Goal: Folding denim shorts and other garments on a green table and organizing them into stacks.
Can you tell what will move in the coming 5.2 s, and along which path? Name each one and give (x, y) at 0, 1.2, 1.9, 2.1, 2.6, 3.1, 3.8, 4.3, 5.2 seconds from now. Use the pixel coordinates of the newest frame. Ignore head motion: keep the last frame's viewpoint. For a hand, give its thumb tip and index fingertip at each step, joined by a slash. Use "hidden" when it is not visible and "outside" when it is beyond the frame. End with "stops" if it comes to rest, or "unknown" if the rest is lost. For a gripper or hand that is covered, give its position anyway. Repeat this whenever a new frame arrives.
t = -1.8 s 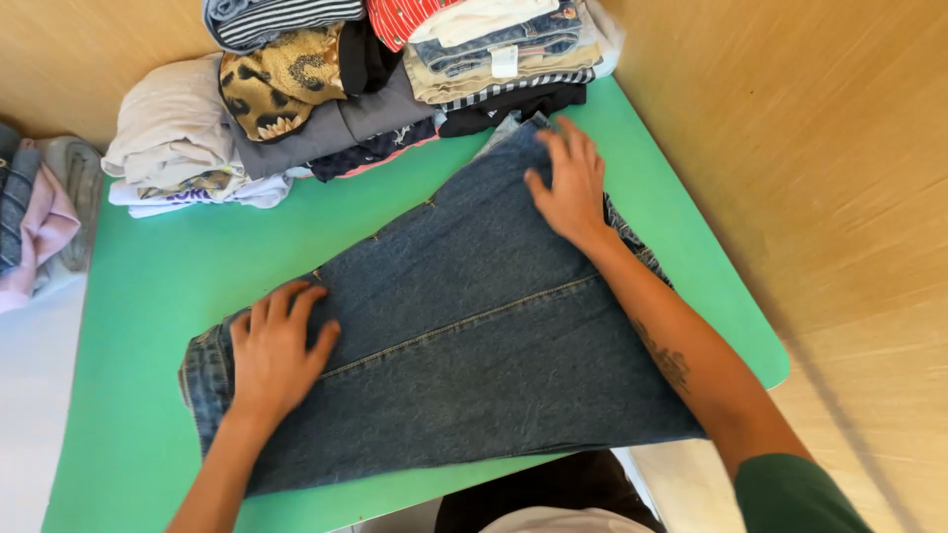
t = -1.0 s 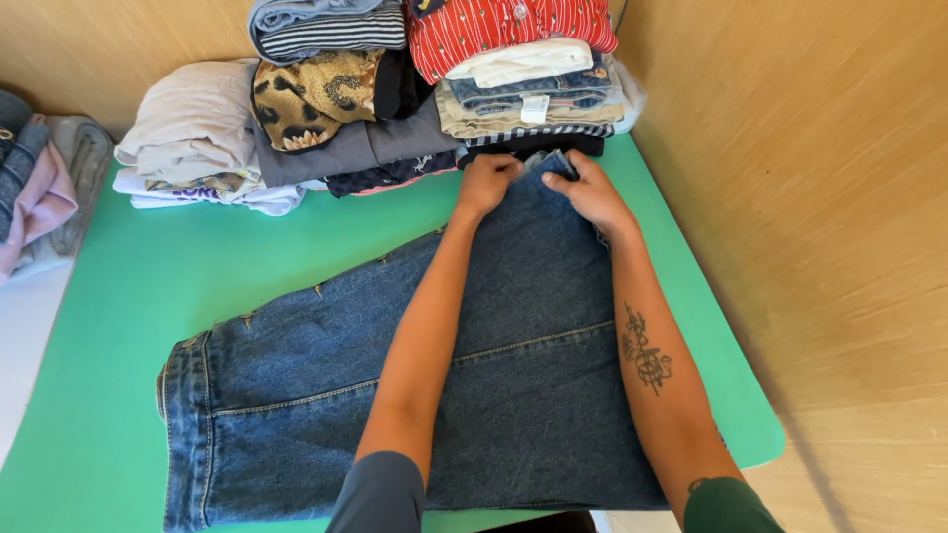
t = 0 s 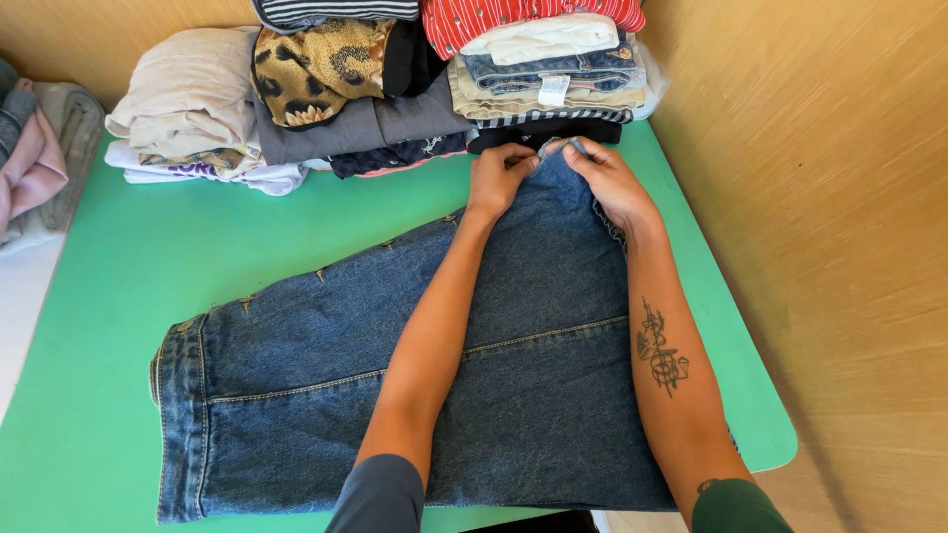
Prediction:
dark blue denim garment: (467, 352) (470, 351) (476, 348) (475, 349) (473, 361) (473, 361) (473, 361) (478, 330) (484, 315)
left hand: (537, 154)/(536, 149) (542, 179)/(528, 179) (521, 168)/(511, 164) (532, 160)/(527, 155) (555, 255)/(539, 216) (533, 283)/(543, 255) (349, 343)/(359, 289) (448, 264)/(458, 235) (472, 233)/(489, 197)
right hand: (553, 146)/(546, 144) (569, 139)/(583, 138) (565, 148)/(590, 137) (585, 144)/(592, 143) (536, 191)/(530, 177) (587, 305)/(586, 258) (599, 303)/(594, 256) (495, 221)/(484, 189) (476, 219)/(470, 181)

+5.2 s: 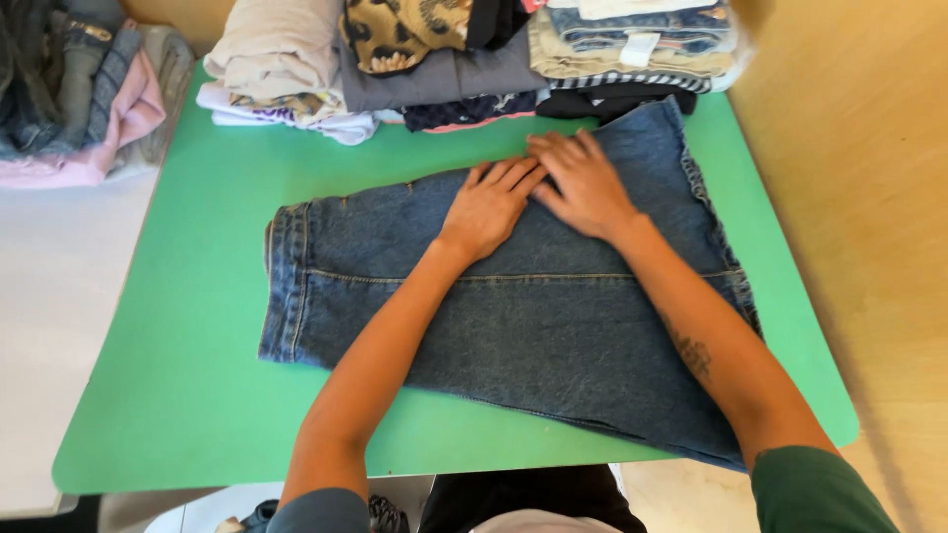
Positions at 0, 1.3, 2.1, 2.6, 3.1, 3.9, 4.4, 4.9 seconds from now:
dark blue denim garment: (526, 281) (526, 281) (526, 281) (530, 297) (550, 253) (511, 258) stops
left hand: (525, 201)/(546, 165) (496, 340)/(493, 302) (297, 409)/(304, 354) (259, 358)/(266, 335) (283, 236)/(290, 230) (317, 262)/(289, 250) (329, 236)/(299, 217) (516, 277)/(522, 229)
right hand: (530, 187)/(527, 148) (615, 370)/(613, 316) (805, 479)/(732, 426) (833, 383)/(857, 343) (742, 130)/(741, 156) (661, 160)/(709, 135) (669, 148)/(710, 124) (541, 244)/(539, 196)

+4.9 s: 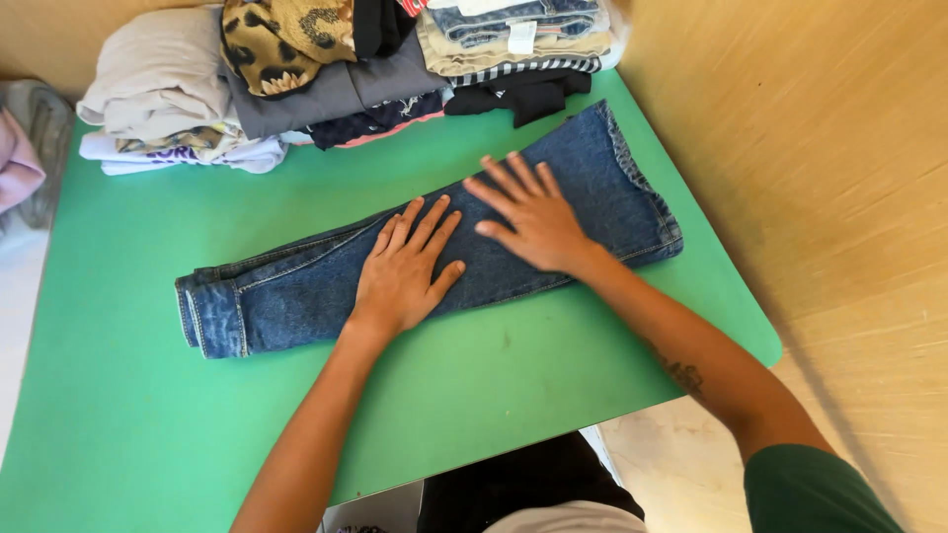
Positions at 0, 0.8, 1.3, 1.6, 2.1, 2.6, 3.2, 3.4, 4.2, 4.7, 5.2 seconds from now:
dark blue denim garment: (452, 252) (462, 242) (462, 221) (458, 227) (450, 237) (447, 242) (457, 236) stops
left hand: (459, 263)/(456, 217) (488, 200)/(480, 200) (605, 109)/(595, 96) (604, 107)/(587, 96) (596, 110)/(568, 118) (565, 121)/(561, 124) (461, 207)/(428, 193) (386, 254)/(362, 237) (284, 206)/(254, 200) (269, 213)/(256, 236) (269, 219)/(265, 238)
right hand: (478, 229)/(467, 183) (612, 163)/(625, 147) (619, 161)/(626, 161) (624, 156)/(629, 157) (619, 165)/(631, 163) (576, 113)/(579, 76) (544, 137)/(548, 109) (540, 139)/(546, 112) (547, 137)/(554, 115) (548, 145)/(557, 127) (477, 180)/(473, 132)

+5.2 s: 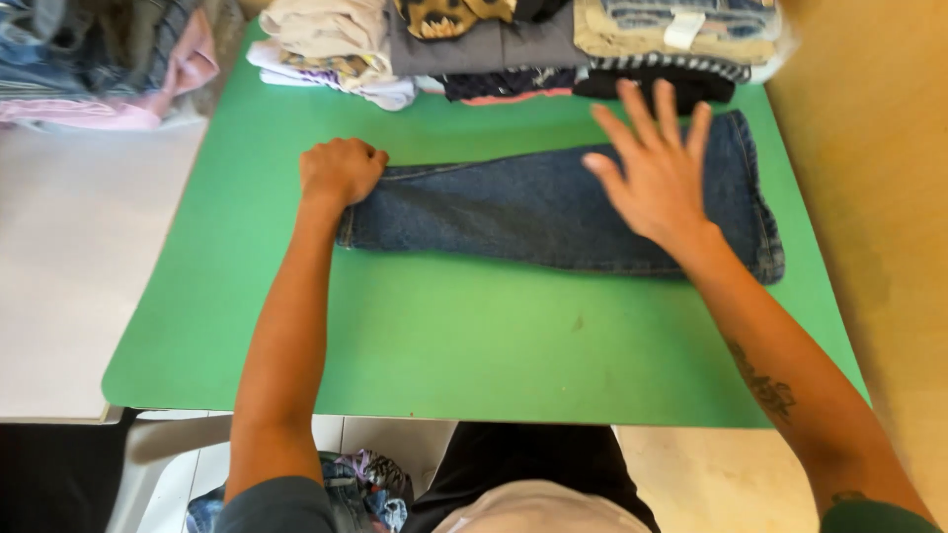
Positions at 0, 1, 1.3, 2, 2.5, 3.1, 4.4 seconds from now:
dark blue denim garment: (555, 210) (558, 206) (543, 204) (547, 198) (547, 198) (550, 199) (583, 156)
left hand: (380, 151)/(371, 169) (386, 149)/(375, 160) (378, 133)/(375, 134) (385, 152)/(368, 137) (543, 208)/(531, 156) (539, 215)/(538, 169) (617, 260)/(616, 226)
right hand: (589, 156)/(598, 108) (606, 161)/(622, 130) (533, 196)/(546, 149) (542, 182)/(555, 142) (718, 220)/(782, 223) (737, 228)/(756, 221) (467, 199)/(481, 112)

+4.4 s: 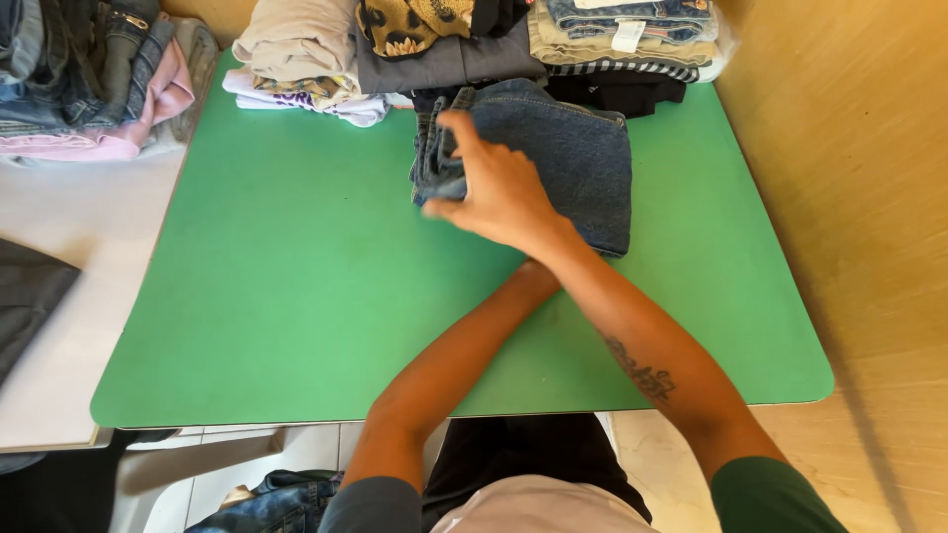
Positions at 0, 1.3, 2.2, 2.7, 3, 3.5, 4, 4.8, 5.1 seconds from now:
dark blue denim garment: (541, 166) (507, 177) (519, 215) (528, 214) (528, 214) (519, 202) (517, 190) (331, 226) (331, 226)
left hand: (584, 263)/(581, 230) (493, 161)/(489, 127) (520, 170)/(515, 122) (517, 136)/(494, 99) (492, 197)/(487, 162) (472, 197)/(425, 178) (469, 192)/(432, 184) (187, 118)/(191, 134) (242, 76)/(249, 114)
right hand: (430, 212)/(437, 130) (513, 193)/(516, 138) (542, 166)/(565, 144) (535, 170)/(552, 141) (556, 231)/(563, 187) (591, 214)/(621, 224) (597, 211)/(617, 208) (324, 117)/(359, 108) (255, 63)/outside

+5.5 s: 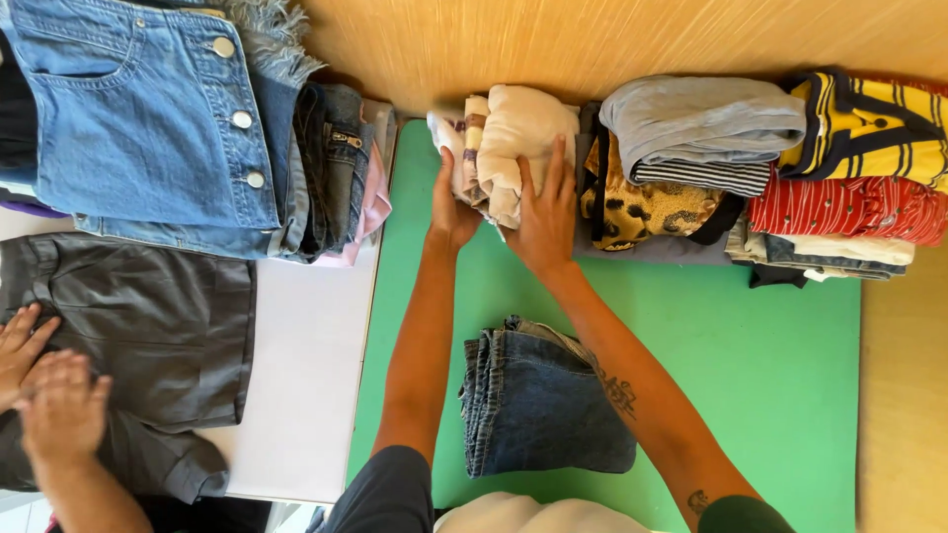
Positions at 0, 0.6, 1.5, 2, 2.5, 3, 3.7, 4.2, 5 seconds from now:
dark blue denim garment: (544, 400) (544, 400) (544, 400) (544, 400) (544, 400) (544, 400) (447, 373) (431, 336) (454, 238)
stack of folded beige and white clothes: (511, 151) (477, 179) (582, 385) (587, 405) (587, 405) (587, 405) (544, 398) (473, 250) (501, 160)
left hand: (446, 134)/(488, 143) (424, 208)/(454, 182) (525, 411)/(529, 393) (582, 441)/(569, 396) (596, 406)/(599, 362) (587, 430)/(542, 355) (505, 403)/(426, 357) (438, 272)/(363, 272) (457, 161)/(397, 150)
right hand: (506, 226)/(522, 158) (481, 255)/(490, 189) (580, 474)/(561, 422) (557, 432)/(555, 385) (598, 403)/(615, 359) (671, 401)/(696, 373) (571, 431)/(602, 372) (505, 263)/(543, 228) (495, 244)/(472, 178)

